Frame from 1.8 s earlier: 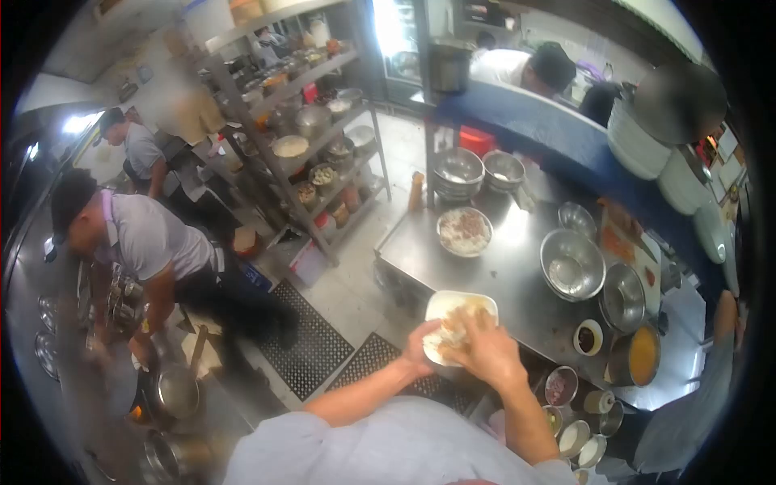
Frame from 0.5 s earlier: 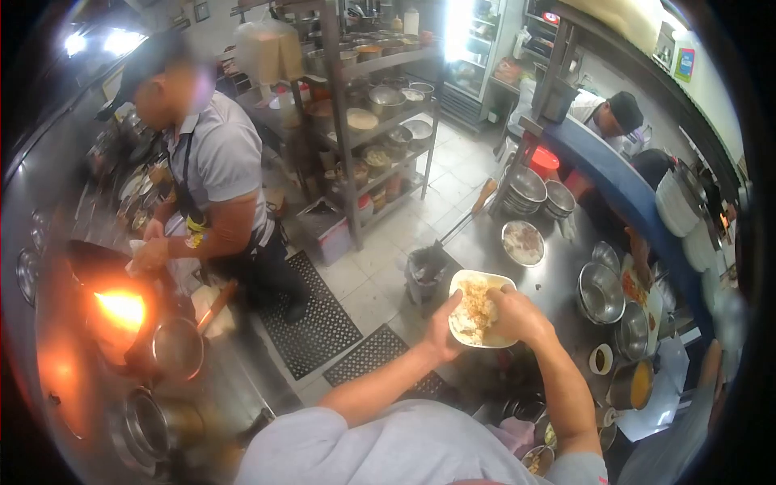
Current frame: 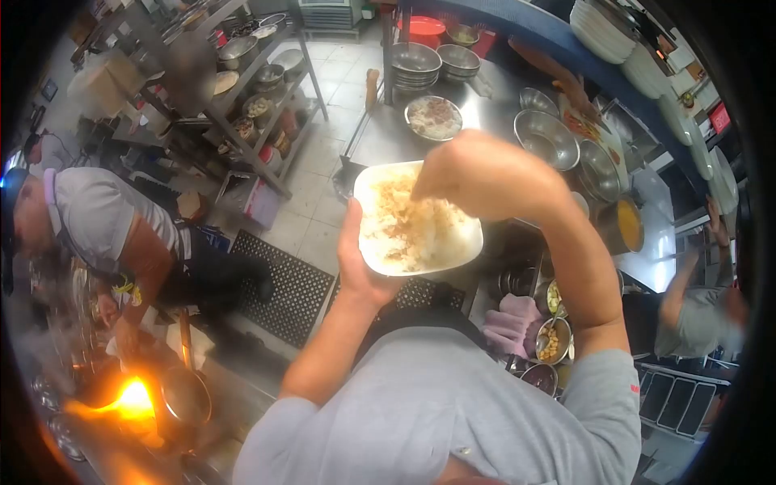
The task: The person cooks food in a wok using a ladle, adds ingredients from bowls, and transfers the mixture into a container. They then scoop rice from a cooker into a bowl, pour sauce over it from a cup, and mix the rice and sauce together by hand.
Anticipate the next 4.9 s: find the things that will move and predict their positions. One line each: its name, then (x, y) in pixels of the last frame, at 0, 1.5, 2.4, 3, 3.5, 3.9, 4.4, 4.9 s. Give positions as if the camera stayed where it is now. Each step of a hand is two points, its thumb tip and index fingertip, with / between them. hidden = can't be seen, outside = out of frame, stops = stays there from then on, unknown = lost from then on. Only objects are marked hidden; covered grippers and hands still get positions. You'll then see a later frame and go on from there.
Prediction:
white square bowl of rice: (417, 218) (420, 235) (404, 245) (406, 301) (408, 303) (409, 305) (395, 268) (403, 266)
left hand: (352, 200)/(397, 180) (372, 224)/(412, 207) (325, 234)/(387, 207) (319, 289)/(398, 274) unknown
right hand: (440, 197)/(411, 195) (479, 229)/(448, 206) (476, 252)/(448, 211) (450, 291)/(414, 260) (473, 378)/(423, 370) (449, 327)/(400, 306) (400, 275)/(390, 258) (372, 275)/(360, 258)

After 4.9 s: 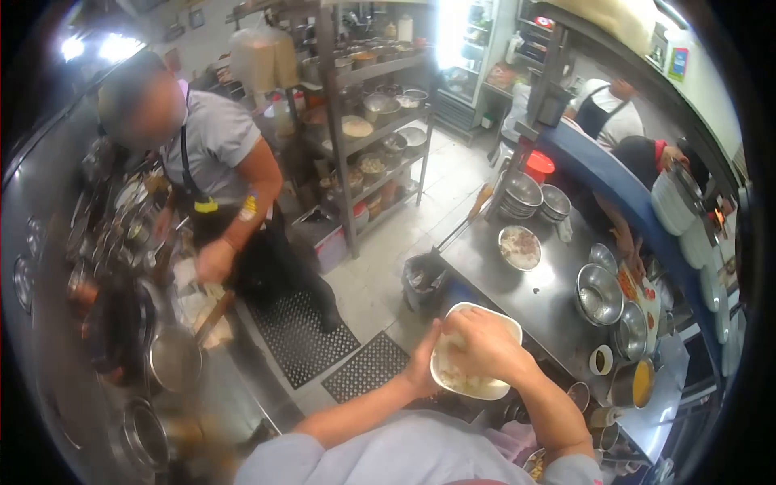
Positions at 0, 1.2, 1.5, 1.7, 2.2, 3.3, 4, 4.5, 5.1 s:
white square bowl of rice: (477, 352) (486, 368) (480, 370) (475, 374) (488, 380) (496, 379) (492, 398) (479, 376) (472, 362)
left hand: (436, 318)/(474, 321) (459, 337)/(491, 343) (456, 343)/(484, 346) (452, 349)/(476, 350) (469, 353)/(492, 355) (474, 350)/(499, 354) (448, 363)/(488, 375) (442, 350)/(475, 355) (447, 342)/(475, 346)
right hand: (455, 349)/(452, 332) (518, 355)/(506, 346) (503, 363)/(498, 350) (491, 373)/(490, 359) (492, 380)/(490, 371) (529, 383)/(515, 357) (600, 390)/(579, 384) (539, 375)/(520, 361) (502, 353)/(493, 335)

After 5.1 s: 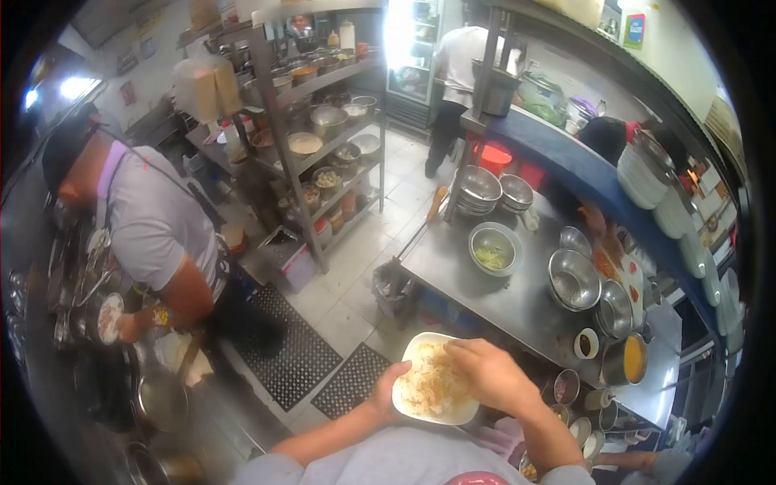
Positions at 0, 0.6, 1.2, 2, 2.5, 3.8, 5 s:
white square bowl of rice: (438, 378) (444, 396) (416, 393) (443, 388) (444, 386) (446, 394) (451, 411)
left hand: (408, 363)/(439, 361) (421, 373)/(448, 375) (389, 375)/(421, 370) (415, 369)/(441, 372) (418, 365)/(444, 370) (415, 374)/(445, 372) (408, 389)/(444, 388)
right hand: (464, 370)/(451, 354) (467, 382)/(450, 369) (438, 375)/(420, 369) (464, 385)/(453, 374) (451, 387)/(447, 373) (493, 385)/(477, 366) outside/(540, 472)

